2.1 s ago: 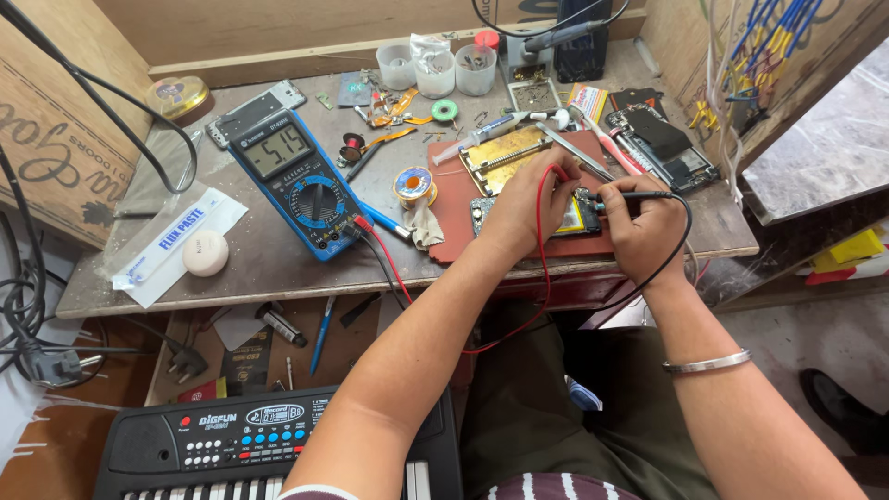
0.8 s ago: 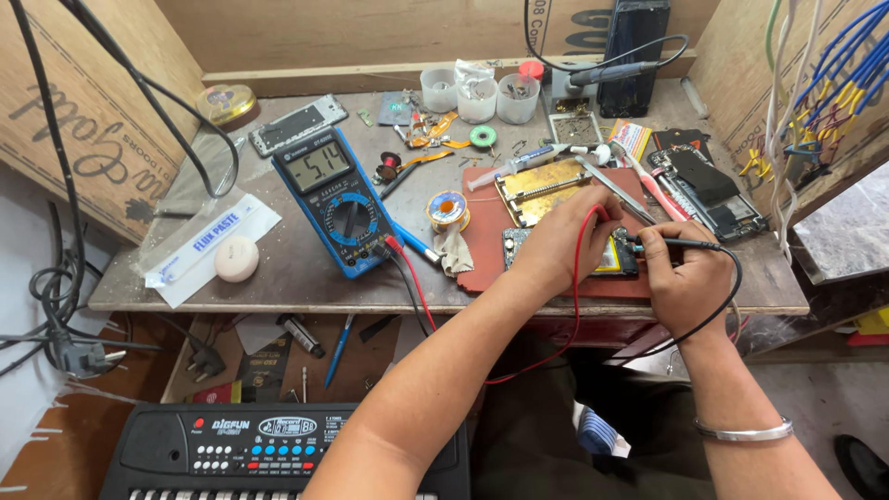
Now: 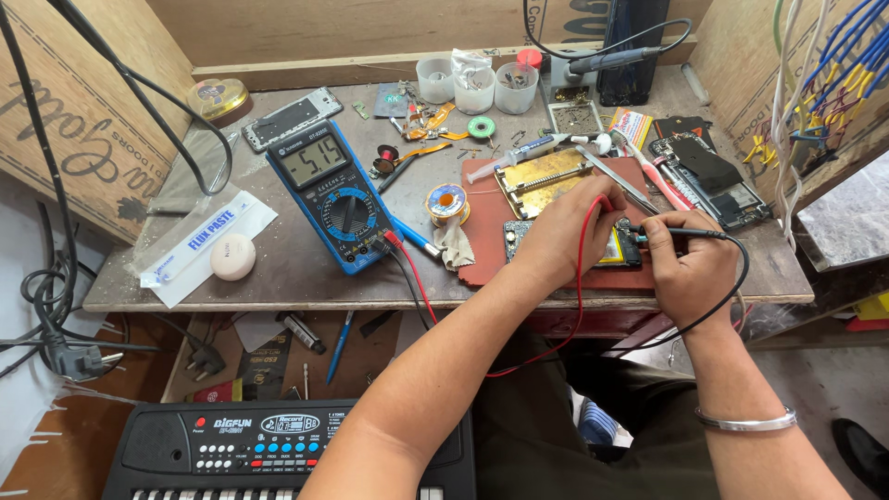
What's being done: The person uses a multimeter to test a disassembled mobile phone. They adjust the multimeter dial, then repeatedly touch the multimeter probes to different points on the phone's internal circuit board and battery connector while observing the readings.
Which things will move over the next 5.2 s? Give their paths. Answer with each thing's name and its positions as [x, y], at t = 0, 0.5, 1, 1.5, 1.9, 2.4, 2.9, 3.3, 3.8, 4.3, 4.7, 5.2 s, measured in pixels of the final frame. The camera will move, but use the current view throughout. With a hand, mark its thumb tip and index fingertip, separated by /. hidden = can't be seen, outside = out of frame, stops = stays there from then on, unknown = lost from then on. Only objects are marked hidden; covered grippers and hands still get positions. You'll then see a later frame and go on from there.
red multimeter probe: [606, 203] [605, 205] [604, 206] [597, 209] [593, 210] [595, 210] [597, 208] [596, 204] [591, 204] [598, 213] [602, 233] [600, 226]
left hand: [620, 217]/[614, 204] [619, 216]/[613, 205] [619, 218]/[613, 205] [613, 220]/[610, 208] [606, 222]/[603, 208] [611, 221]/[607, 208] [617, 219]/[609, 208] [617, 215]/[610, 204] [612, 210]/[605, 202] [612, 222]/[608, 212] [613, 235]/[619, 222] [615, 230]/[619, 214]

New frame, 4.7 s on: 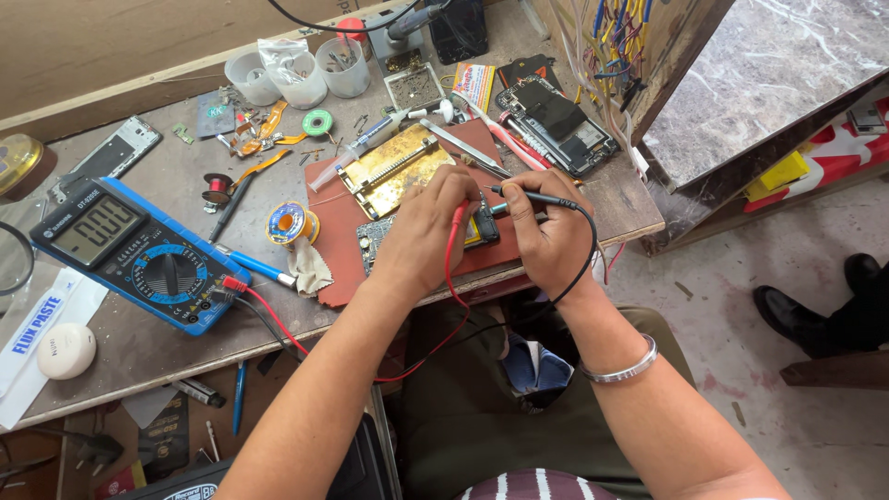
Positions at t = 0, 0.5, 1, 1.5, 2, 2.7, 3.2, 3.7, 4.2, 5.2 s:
red multimeter probe: [460, 211] [454, 206] [441, 192] [429, 191] [434, 185] [398, 215] [368, 227] [349, 235] [344, 231] [337, 231]
black multimeter probe: [535, 196] [539, 195] [519, 217] [514, 216] [497, 222] [506, 231] [505, 224] [483, 224] [433, 225] [428, 227]
opened phone with yellow-edged battery: [436, 233] [438, 231] [439, 231] [435, 228] [437, 230] [427, 232] [423, 234] [414, 239] stops
left hand: [471, 210]/[472, 197] [470, 206]/[468, 190] [459, 191]/[453, 183] [450, 182]/[441, 176] [453, 184]/[446, 177] [416, 198]/[403, 191] [375, 231]/[353, 222] [364, 222]/[339, 208] [362, 219]/[337, 205] [349, 221]/[325, 200]
right hand: [508, 186]/[512, 187] [511, 183]/[510, 181] [492, 194]/[485, 190] [488, 199]/[483, 194] [480, 203]/[475, 194] [482, 208]/[474, 198] [484, 210]/[474, 201] [449, 231]/[455, 216] [408, 230]/[415, 219] [404, 231]/[414, 224]

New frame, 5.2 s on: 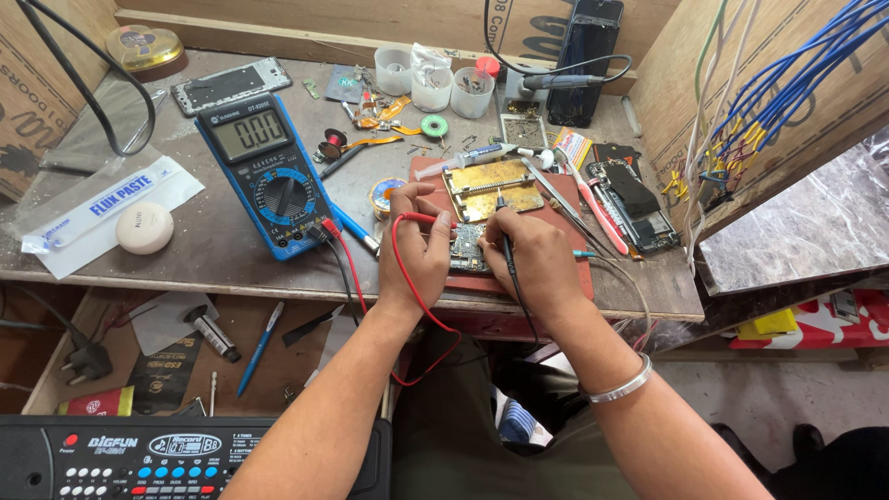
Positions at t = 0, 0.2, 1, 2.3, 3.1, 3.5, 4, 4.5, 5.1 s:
red multimeter probe: [428, 219] [430, 220] [434, 223] [452, 226] stops
black multimeter probe: [506, 246] [502, 246] [506, 260] [521, 256] [544, 256] [535, 266] [526, 267] stops
left hand: [443, 215]/[430, 189] [446, 215]/[432, 193] [451, 222]/[438, 195] [469, 229]/[457, 204] stops
right hand: [483, 241]/[495, 238] [483, 242]/[493, 240] [491, 247]/[485, 236] [505, 263]/[504, 254] [524, 244]/[519, 222] [512, 256]/[511, 250] [502, 257]/[505, 248] stops

